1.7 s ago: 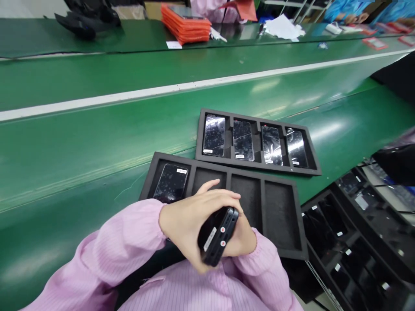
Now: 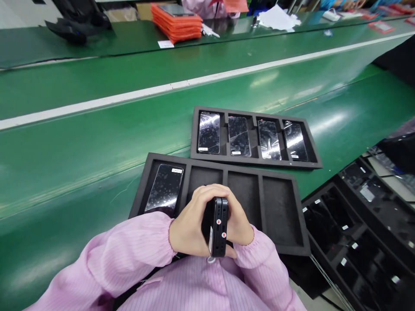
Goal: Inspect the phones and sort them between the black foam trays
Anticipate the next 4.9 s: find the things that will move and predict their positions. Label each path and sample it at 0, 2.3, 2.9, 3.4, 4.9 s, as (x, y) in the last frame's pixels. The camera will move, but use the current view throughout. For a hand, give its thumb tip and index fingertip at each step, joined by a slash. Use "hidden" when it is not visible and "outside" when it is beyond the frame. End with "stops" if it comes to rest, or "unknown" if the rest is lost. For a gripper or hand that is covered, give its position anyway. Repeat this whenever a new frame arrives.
stack of black smartphones: (217, 226) (228, 223) (220, 224) (220, 229) (222, 225)
left hand: (239, 263)/(229, 195) (241, 243)/(240, 193) (232, 242)/(230, 194) (238, 254)/(232, 200) (235, 241)/(232, 194)
right hand: (199, 235)/(210, 192) (210, 232)/(217, 185) (221, 246)/(227, 236) (224, 257)/(230, 245) (224, 249)/(231, 256)

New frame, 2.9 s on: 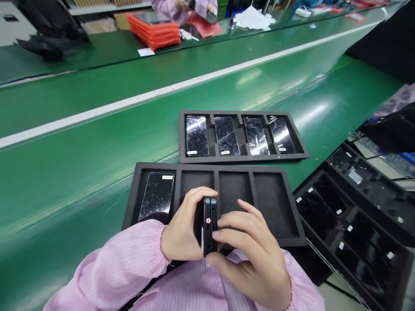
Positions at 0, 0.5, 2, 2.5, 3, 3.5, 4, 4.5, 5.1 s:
left hand: (224, 243)/(215, 195) (229, 254)/(217, 201) (225, 241)/(217, 196) (222, 234)/(215, 193) (218, 231)/(213, 191) (217, 232)/(215, 193) (218, 235)/(217, 197) (236, 279)/(222, 202) (234, 259)/(222, 203)
right hand: (207, 250)/(212, 238) (209, 260)/(216, 247) (211, 252)/(220, 258) (218, 240)/(234, 253) (222, 232)/(228, 240) (231, 222)/(224, 225) (231, 223)/(225, 229) (224, 228)/(219, 236) (220, 229)/(209, 229)

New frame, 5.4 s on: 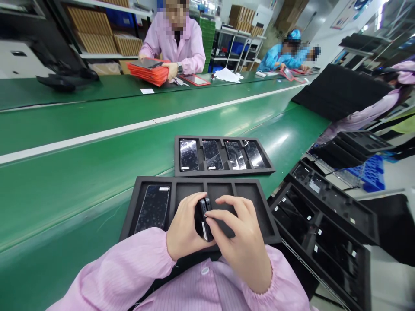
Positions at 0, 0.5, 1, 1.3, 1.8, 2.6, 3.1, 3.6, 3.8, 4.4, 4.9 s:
stack of black smartphones: (204, 218) (205, 218) (206, 219) (206, 219) (199, 209) (238, 212) (280, 202) (294, 199) (306, 183) (287, 167) (279, 163)
left hand: (217, 229)/(205, 195) (216, 224)/(206, 197) (217, 225)/(207, 197) (214, 222)/(208, 196) (213, 221)/(198, 189) (230, 167)/(249, 178) (271, 162)/(288, 167) (292, 174)/(287, 172) (291, 199)/(276, 179) (271, 210)/(270, 194) (267, 208)/(267, 194)
right hand: (213, 216)/(208, 215) (216, 219)/(211, 221) (217, 218)/(213, 219) (217, 216)/(213, 221) (229, 209)/(229, 217) (282, 223)/(275, 216) (316, 219)/(306, 224) (308, 211)/(295, 211) (313, 191)/(306, 193) (296, 171)/(292, 171) (290, 169)/(290, 171)

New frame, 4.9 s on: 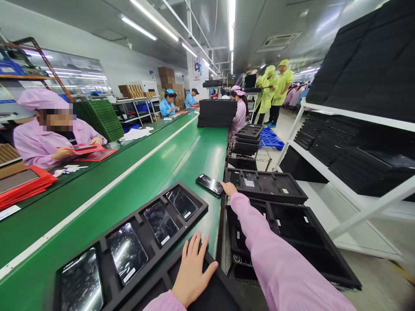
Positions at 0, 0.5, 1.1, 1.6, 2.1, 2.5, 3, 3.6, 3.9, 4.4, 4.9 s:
stack of black smartphones: (210, 184) (210, 184) (216, 178) (213, 179) (214, 173) (214, 174) (212, 176) (202, 181) (201, 184) (199, 184) (202, 180)
left hand: (213, 262)/(208, 238) (213, 261)/(208, 237) (214, 260)/(209, 237) (212, 259)/(209, 237) (211, 258)/(209, 237) (211, 258)/(209, 237) (209, 258)/(208, 237) stops
right hand: (220, 184)/(221, 184) (221, 181)/(221, 181) (226, 172)/(227, 172) (224, 183)/(224, 185) (223, 177)/(224, 177) (220, 179)/(220, 178) (223, 174)/(224, 172) (213, 181)/(214, 182) (215, 179)/(218, 179) (204, 198)/(204, 179) (207, 183)/(208, 175)

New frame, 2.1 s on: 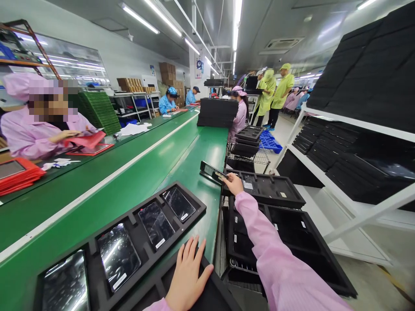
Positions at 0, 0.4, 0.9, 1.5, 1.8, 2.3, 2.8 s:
stack of black smartphones: (213, 174) (213, 175) (211, 176) (200, 182) (199, 185) (197, 184) (201, 180)
right hand: (222, 179)/(223, 178) (219, 180)/(219, 179) (222, 175)/(223, 173) (211, 182)/(213, 183) (214, 180)/(217, 180) (202, 199)/(202, 179) (205, 184)/(206, 176)

